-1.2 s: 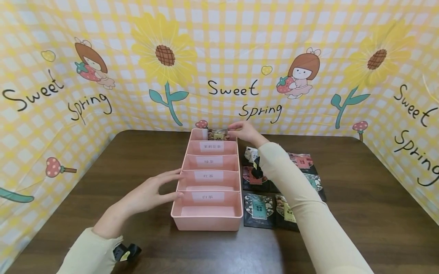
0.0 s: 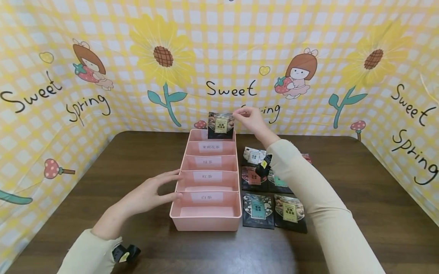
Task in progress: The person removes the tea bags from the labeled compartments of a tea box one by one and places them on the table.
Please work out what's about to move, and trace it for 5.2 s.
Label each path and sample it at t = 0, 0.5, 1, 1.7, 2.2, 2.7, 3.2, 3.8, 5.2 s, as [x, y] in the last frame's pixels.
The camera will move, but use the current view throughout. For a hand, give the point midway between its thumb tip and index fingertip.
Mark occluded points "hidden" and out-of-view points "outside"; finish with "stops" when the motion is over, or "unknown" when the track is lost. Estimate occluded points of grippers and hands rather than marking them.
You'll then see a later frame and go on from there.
black tea bag with yellow label: [222, 126] [227, 125] [235, 127] [243, 134] [249, 143] [257, 151] [271, 159] [287, 176] [318, 205]
right hand: [226, 115] [232, 114] [242, 116] [249, 123] [255, 131] [263, 138] [277, 146] [293, 161] [320, 189]

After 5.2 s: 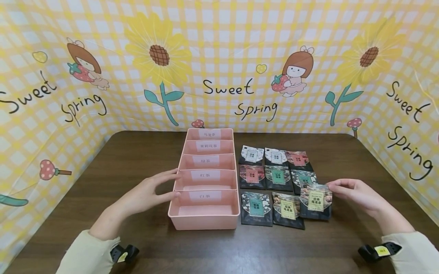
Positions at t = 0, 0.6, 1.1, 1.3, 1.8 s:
black tea bag with yellow label: [316, 202] [318, 209] stops
right hand: [317, 187] [319, 195] [318, 197] [319, 194] [315, 183]

